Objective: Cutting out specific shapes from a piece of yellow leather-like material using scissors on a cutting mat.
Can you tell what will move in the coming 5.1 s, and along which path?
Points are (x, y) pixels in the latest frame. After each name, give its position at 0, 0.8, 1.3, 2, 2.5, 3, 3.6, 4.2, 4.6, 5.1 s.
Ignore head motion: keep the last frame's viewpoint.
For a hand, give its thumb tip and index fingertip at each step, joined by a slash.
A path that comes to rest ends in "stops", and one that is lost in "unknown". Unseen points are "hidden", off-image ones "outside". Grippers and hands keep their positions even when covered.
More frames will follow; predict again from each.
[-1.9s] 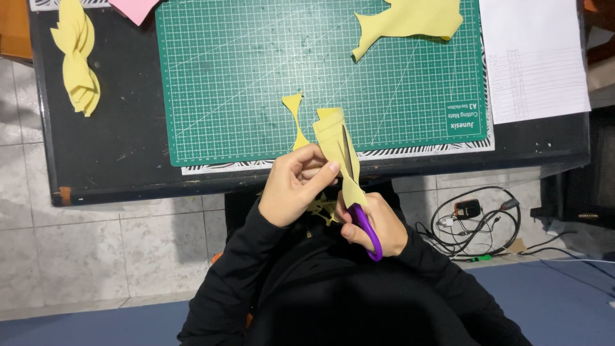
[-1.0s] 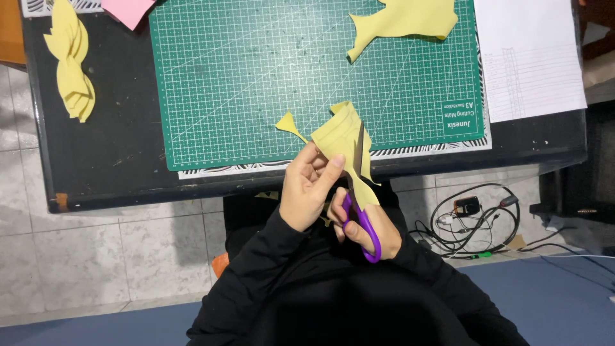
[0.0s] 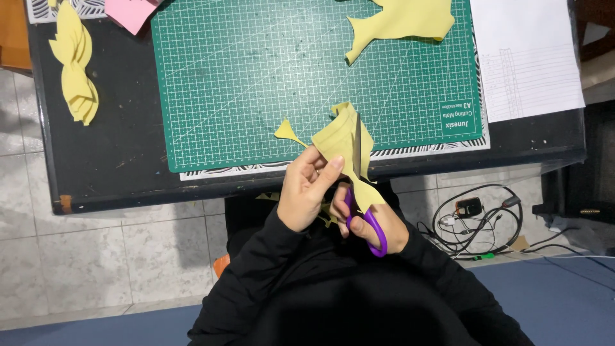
purple-handled scissors: (358, 189) (362, 192) (364, 190) (365, 192) (367, 191) (366, 191) (371, 185) (359, 189) (361, 211) (406, 137)
small yellow leather piece with trailing strip: (344, 142) (348, 145) (351, 149) (355, 155) (357, 156) (359, 158) (363, 152) (356, 150) (330, 123) (335, 158)
left hand: (341, 160)/(346, 147) (336, 160)/(344, 147) (344, 161)/(353, 158) (349, 170)/(356, 168) (351, 171)/(361, 171) (353, 170)/(362, 170) (351, 167)/(355, 169) (345, 158)/(347, 157) (318, 115)/(318, 116) (334, 143)/(326, 137)
right hand: (351, 222)/(343, 216) (347, 225)/(361, 229) (356, 228)/(360, 238) (358, 233)/(363, 230) (361, 231)/(367, 237) (360, 232)/(367, 236) (351, 227)/(355, 223) (338, 236)/(349, 218) (370, 274)/(372, 246) (356, 159)/(387, 160)

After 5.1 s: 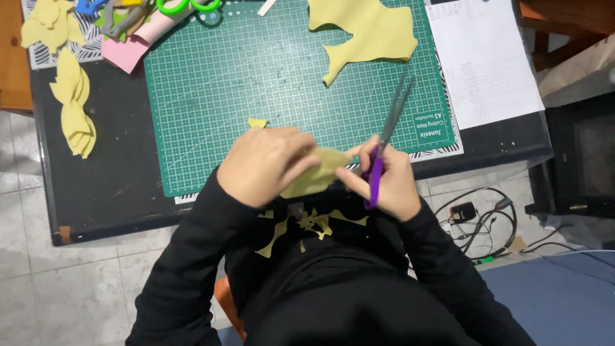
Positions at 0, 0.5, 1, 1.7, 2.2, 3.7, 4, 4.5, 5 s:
purple-handled scissors: (381, 149) (383, 128) (381, 131) (386, 141) (371, 201) (345, 193) stops
small yellow leather piece with trailing strip: (319, 171) (314, 154) (319, 157) (321, 164) (321, 159) (330, 161) (331, 163) (337, 168) (337, 168)
left hand: (316, 157)/(309, 153) (287, 134)/(292, 117) (314, 142)/(295, 104) (319, 157)/(315, 151) (312, 152)/(314, 153) (319, 162)/(318, 163) (320, 162)/(321, 164) (327, 171)/(328, 171) (327, 170)/(328, 171)
right hand: (340, 172)/(367, 171) (338, 154)/(364, 156) (337, 155)/(363, 158) (334, 165)/(360, 167) (372, 251)/(371, 237) (344, 233)/(354, 235) (344, 233)/(356, 233) (345, 235)/(351, 227) (342, 232)/(355, 232)

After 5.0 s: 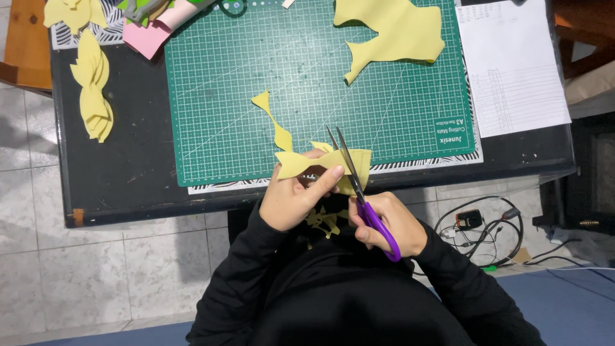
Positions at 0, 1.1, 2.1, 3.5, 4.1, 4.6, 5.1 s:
purple-handled scissors: (359, 194) (356, 193) (352, 192) (362, 172) (430, 153) (425, 142) (430, 147)
small yellow leather piece with trailing strip: (351, 167) (362, 161) (362, 160) (359, 155) stops
yellow bow-shaped leather cutout: hidden (321, 173) (323, 177) (323, 167) (135, 149) (9, 100) (96, 91)
left hand: (340, 169)/(341, 170) (343, 161)/(347, 170) (344, 164)/(347, 174) (341, 152)/(344, 165) (157, 150)/(147, 141) (35, 116)/(12, 106) (84, 93)/(78, 98)
right hand: (352, 234)/(365, 233) (346, 235)/(351, 235) (341, 224)/(340, 229) (342, 199)/(348, 212) (399, 171)/(400, 187) (397, 159)/(398, 173) (396, 162)/(400, 169)

